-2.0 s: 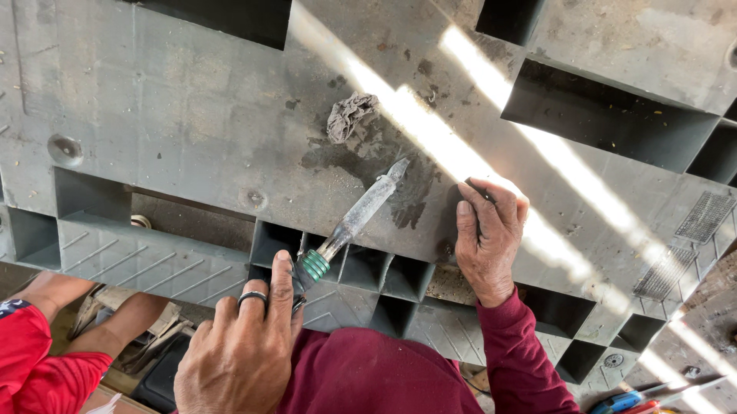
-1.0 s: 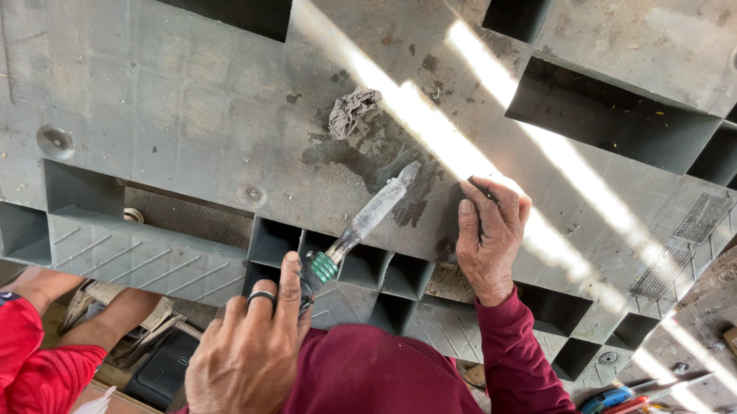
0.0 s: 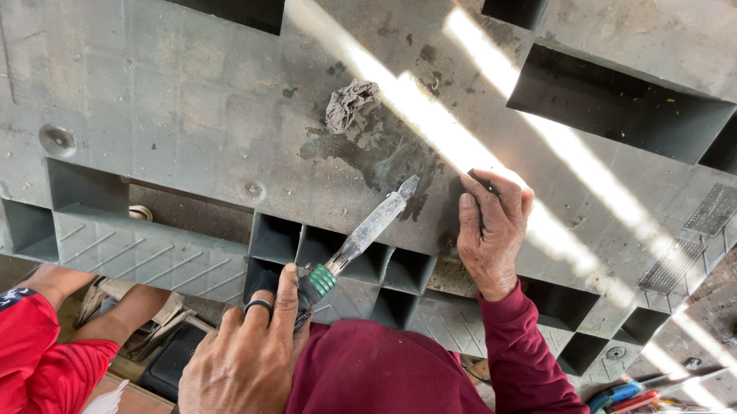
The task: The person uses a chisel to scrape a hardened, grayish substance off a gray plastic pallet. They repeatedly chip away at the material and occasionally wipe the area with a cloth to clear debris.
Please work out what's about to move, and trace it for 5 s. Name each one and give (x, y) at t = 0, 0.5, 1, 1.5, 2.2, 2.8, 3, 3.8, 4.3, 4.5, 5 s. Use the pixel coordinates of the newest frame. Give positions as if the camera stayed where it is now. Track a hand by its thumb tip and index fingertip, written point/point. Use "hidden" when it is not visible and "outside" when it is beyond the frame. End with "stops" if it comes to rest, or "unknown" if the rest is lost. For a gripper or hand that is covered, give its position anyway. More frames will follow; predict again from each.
chisel-tipped soldering iron with green and black handle: (348, 250) (342, 237) (351, 248) (348, 241) (322, 251) (354, 254) (368, 247) (513, 259) (509, 186) (506, 180) (503, 179)
crumpled gray cloth: (350, 106) (350, 106) (350, 106) (350, 106) (350, 106) (350, 106) (350, 106) (340, 110) (390, 146) (410, 155) (392, 175)
left hand: (290, 322)/(286, 259) (305, 309)/(282, 248) (310, 317)/(293, 256) (305, 312)/(289, 250) (274, 337)/(255, 273) (316, 326)/(292, 265) (336, 315)/(306, 259) (320, 151)/(364, 115) (381, 168)/(393, 150) (414, 171)/(435, 142) (395, 188)/(409, 177)
right hand: (464, 195)/(463, 183) (465, 196)/(464, 183) (465, 196)/(464, 183) (467, 197)/(466, 183) (465, 195)/(464, 181) (469, 198)/(469, 185) (484, 227)/(474, 214) (503, 333)/(510, 317) (482, 252)/(486, 238) (480, 244)/(484, 228) (475, 241)/(475, 230)

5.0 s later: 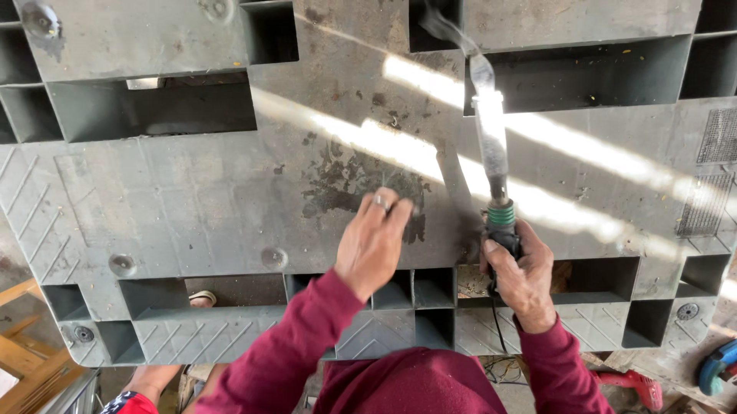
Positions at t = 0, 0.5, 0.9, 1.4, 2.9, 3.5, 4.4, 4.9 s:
chisel-tipped soldering iron with green and black handle: (497, 177) (574, 252) (523, 256) (493, 239) (489, 241) (453, 236) (458, 233) (451, 231)
crumpled gray cloth: (396, 205) (389, 181) (339, 202) (375, 116) (375, 113) (373, 113) stops
left hand: (399, 217)/(407, 204) (391, 195)/(398, 190) (347, 216)/(352, 210) (377, 117)/(372, 105) (374, 118)/(372, 95) (375, 118)/(372, 96) (373, 118)/(369, 103) (371, 116)/(369, 95)
right hand: (490, 242)/(489, 231) (583, 317)/(607, 284) (567, 330)/(571, 270) (541, 308)/(542, 249) (548, 305)/(543, 254) (475, 296)/(486, 233) (477, 302)/(488, 242) (471, 298)/(482, 237)

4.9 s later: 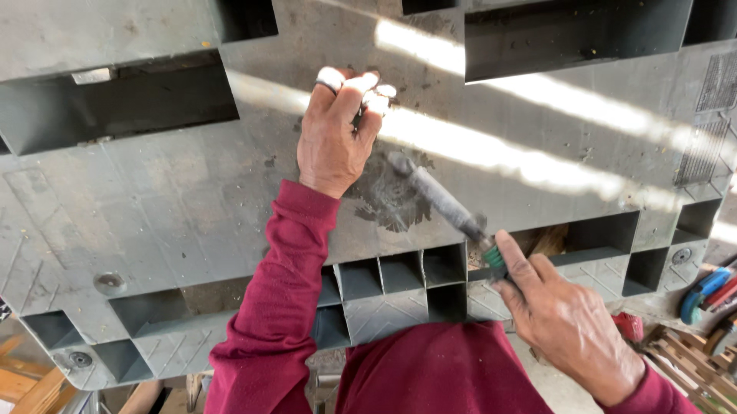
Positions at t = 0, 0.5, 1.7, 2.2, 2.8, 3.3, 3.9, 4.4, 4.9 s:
chisel-tipped soldering iron with green and black handle: (469, 225) (484, 227) (480, 248) (504, 236) (489, 248) (511, 227) (515, 243) (510, 233) (510, 230)
left hand: (374, 110)/(370, 86) (373, 110)/(369, 87) (372, 109)/(369, 88) (374, 109)/(369, 98) (375, 108)/(368, 93) (373, 111)/(369, 88) (376, 115)/(366, 104) (376, 116)/(365, 107) (376, 117)/(364, 109)
right hand: (496, 294)/(502, 230) (512, 296)/(521, 228) (533, 313)/(528, 250) (554, 304)/(548, 243) (541, 321)/(536, 254) (579, 289)/(561, 228) (593, 301)/(566, 247) (582, 287)/(551, 231) (582, 285)/(551, 226)

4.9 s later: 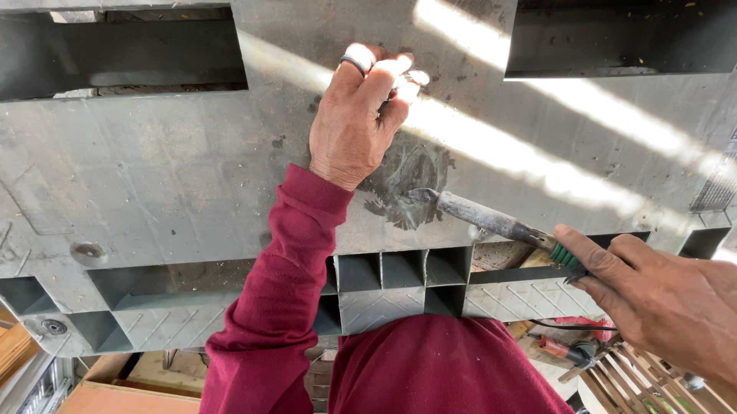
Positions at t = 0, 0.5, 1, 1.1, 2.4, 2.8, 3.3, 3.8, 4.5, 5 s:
chisel-tipped soldering iron with green and black handle: (518, 231) (513, 256) (502, 242) (500, 241) (517, 216) (513, 236) (514, 227) (476, 257) (471, 228) (470, 235)
crumpled gray cloth: (400, 84) (398, 85) (398, 88) (399, 87) (370, 215) (369, 209) (366, 207) (360, 205) stops
left hand: (398, 99)/(387, 89) (396, 98)/(386, 87) (397, 100)/(399, 70) (399, 99)/(397, 73) (369, 213)/(364, 198) (368, 212)/(364, 197) (368, 214)/(364, 195) (367, 219)/(357, 190) (363, 216)/(358, 198) (363, 218)/(354, 195)
right hand: (584, 294)/(561, 233) (580, 322)/(566, 270) (561, 309)/(547, 246) (554, 310)/(546, 251) (581, 275)/(566, 218) (582, 298)/(558, 241) (563, 303)/(561, 235) (517, 329)/(519, 264) (492, 301)/(503, 232) (497, 301)/(504, 239)

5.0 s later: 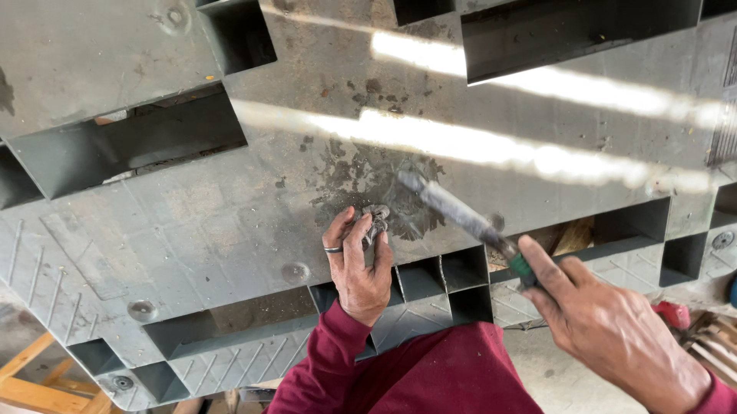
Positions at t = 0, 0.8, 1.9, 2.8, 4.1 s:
chisel-tipped soldering iron with green and black handle: (492, 237) (502, 248) (532, 227) (550, 234) (511, 238)
crumpled gray cloth: (373, 221) (371, 221) (424, 191) (410, 160) (387, 147)
left hand: (381, 236)/(368, 217) (379, 234)/(368, 220) (424, 203)/(428, 183) (414, 164)/(413, 157) (403, 146)/(389, 134)
right hand: (531, 299)/(528, 235) (552, 318)/(549, 256) (547, 292)/(559, 244) (578, 299)/(584, 247) (575, 299)/(558, 240)

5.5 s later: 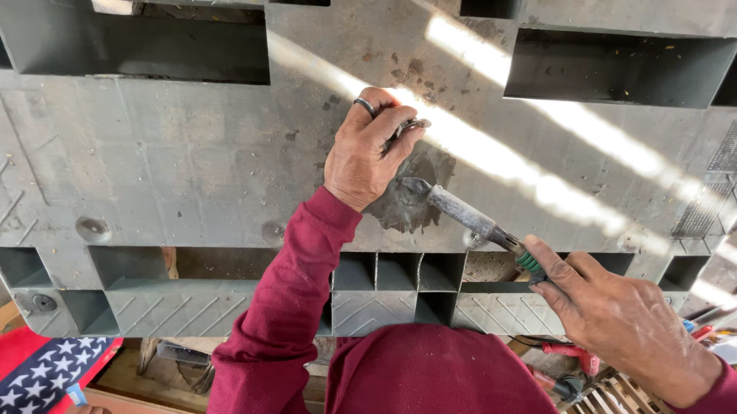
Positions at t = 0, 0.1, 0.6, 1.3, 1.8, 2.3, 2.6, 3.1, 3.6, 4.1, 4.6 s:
chisel-tipped soldering iron with green and black handle: (495, 233) (495, 226) (479, 250) (471, 244) (454, 255) (473, 238) (468, 264) (461, 270) (498, 257) (478, 272) (489, 258)
left hand: (421, 132)/(413, 116) (421, 130)/(413, 114) (419, 124)/(407, 113) (415, 121)/(408, 107) (415, 121)/(409, 107) (415, 123)/(407, 107) stops
right hand: (538, 300)/(520, 234) (534, 298)/(523, 228) (513, 317)/(511, 250) (484, 306)/(502, 243) (465, 318)/(488, 255) (477, 309)/(506, 251) (490, 339)/(508, 280) (493, 346)/(501, 283) (529, 337)/(533, 280) (510, 343)/(516, 287) (527, 331)/(524, 273)

